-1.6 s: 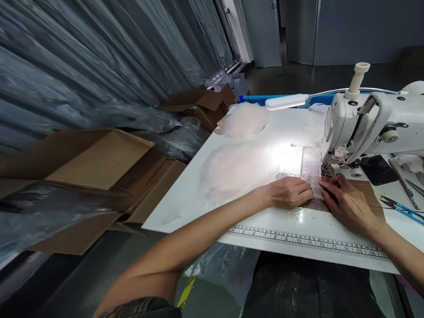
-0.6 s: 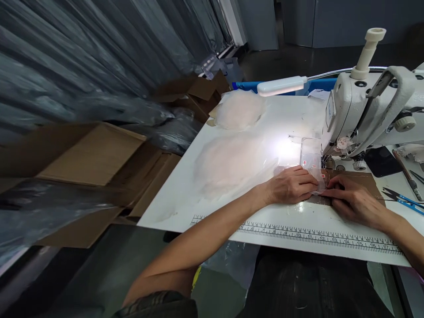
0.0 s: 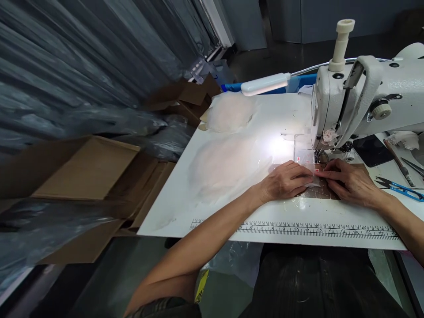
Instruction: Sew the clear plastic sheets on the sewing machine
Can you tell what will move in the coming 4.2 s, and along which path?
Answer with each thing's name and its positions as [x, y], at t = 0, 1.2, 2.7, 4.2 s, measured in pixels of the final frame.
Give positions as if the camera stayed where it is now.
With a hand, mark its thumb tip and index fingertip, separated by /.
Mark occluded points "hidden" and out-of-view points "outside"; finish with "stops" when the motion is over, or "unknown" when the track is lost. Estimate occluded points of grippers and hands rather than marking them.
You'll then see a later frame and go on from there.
left hand: [307, 182]/[311, 181] [306, 185]/[310, 184] [310, 192]/[310, 185] [311, 187]/[311, 169]
right hand: [329, 179]/[315, 176] [326, 179]/[314, 173] [329, 189]/[313, 184] [329, 189]/[312, 185]

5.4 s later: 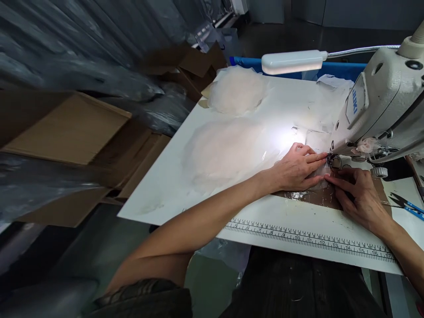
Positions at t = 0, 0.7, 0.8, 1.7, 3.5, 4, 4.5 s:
clear plastic sheet: [317, 172] [317, 171] [317, 172] [318, 177] [314, 159] [314, 158] [316, 148]
left hand: [324, 176]/[327, 163] [323, 177]/[327, 163] [323, 176]/[326, 163] [318, 191]/[318, 188] [320, 185]/[324, 165] [320, 186]/[324, 162] [321, 185]/[326, 153]
right hand: [336, 186]/[324, 179] [337, 188]/[324, 179] [337, 188]/[324, 179] [338, 188]/[323, 177] [351, 173]/[340, 175] [343, 174]/[342, 169] [353, 169]/[355, 172]

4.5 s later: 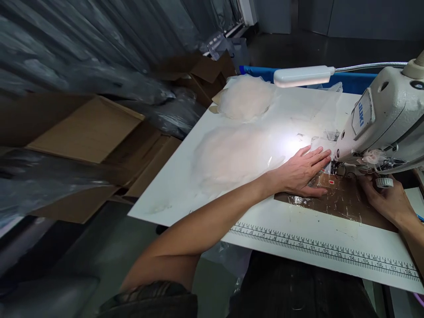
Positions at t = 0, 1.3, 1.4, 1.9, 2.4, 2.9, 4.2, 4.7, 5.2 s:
clear plastic sheet: hidden [307, 125] [300, 135] [314, 188] [311, 195] [309, 192] [323, 192] [320, 189] [320, 185]
left hand: [325, 192]/[330, 160] [305, 134]/[311, 129] [300, 146]/[302, 141] [319, 191]/[306, 190] [314, 165]/[302, 164] [296, 163]/[297, 169] [319, 187]/[327, 185] [326, 203]/[330, 171] [325, 192]/[323, 192]
right hand: [358, 177]/[360, 180] [360, 180]/[361, 185] [358, 182]/[354, 182] [345, 199]/[337, 184] [330, 202]/[325, 195] [326, 191]/[329, 197] [340, 185]/[336, 185] [336, 188]/[336, 185] [344, 188]/[335, 185]

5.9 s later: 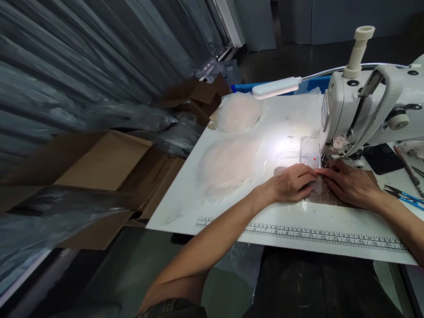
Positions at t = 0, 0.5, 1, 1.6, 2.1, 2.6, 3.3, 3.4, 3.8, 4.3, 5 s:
left hand: [314, 185]/[315, 183] [311, 173]/[314, 168] [307, 186]/[315, 186] [313, 183]/[312, 186] [314, 182]/[313, 185] [314, 183]/[314, 185] [314, 182]/[313, 185] [313, 182]/[312, 186] [308, 184]/[313, 187] [309, 185]/[313, 187] [313, 177]/[315, 171]
right hand: [326, 178]/[315, 171] [325, 179]/[315, 172] [326, 180]/[316, 172] [327, 180]/[316, 171] [329, 181]/[317, 172] [334, 175]/[324, 168] [336, 183]/[322, 175] [336, 184]/[321, 177] [337, 183]/[322, 176] [335, 185]/[319, 179] [331, 188]/[319, 184]

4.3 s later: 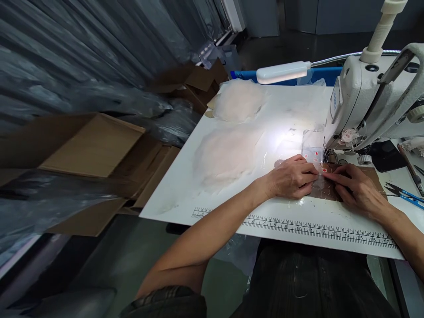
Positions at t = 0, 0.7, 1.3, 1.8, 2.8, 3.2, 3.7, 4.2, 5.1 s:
clear plastic sheet: [314, 177] [314, 177] [314, 176] [314, 169] [314, 169] [314, 169] [314, 169] [314, 168] [315, 172]
left hand: [311, 180]/[314, 182] [316, 172]/[317, 166] [317, 173]/[319, 164] [322, 168]/[323, 159] [320, 168]/[323, 160] [321, 169]/[322, 160] [321, 169]/[323, 160] [320, 169]/[323, 161] [313, 180]/[316, 180]

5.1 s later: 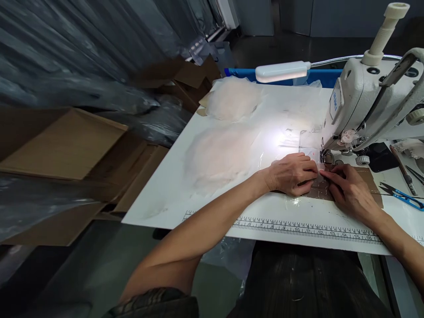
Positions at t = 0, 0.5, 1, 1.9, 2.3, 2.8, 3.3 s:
clear plastic sheet: [312, 172] [311, 172] [312, 173] [311, 168] [311, 166] [310, 160] [308, 157]
left hand: [311, 180]/[313, 181] [311, 182]/[315, 178] [314, 186]/[313, 180] [313, 184]/[315, 175] [314, 182]/[316, 170] [316, 180]/[317, 166] [316, 181]/[319, 159]
right hand: [332, 181]/[320, 172] [332, 182]/[319, 171] [332, 182]/[319, 171] [328, 177]/[319, 166] [327, 175]/[321, 166] [330, 172]/[323, 164] [338, 160]/[337, 165]

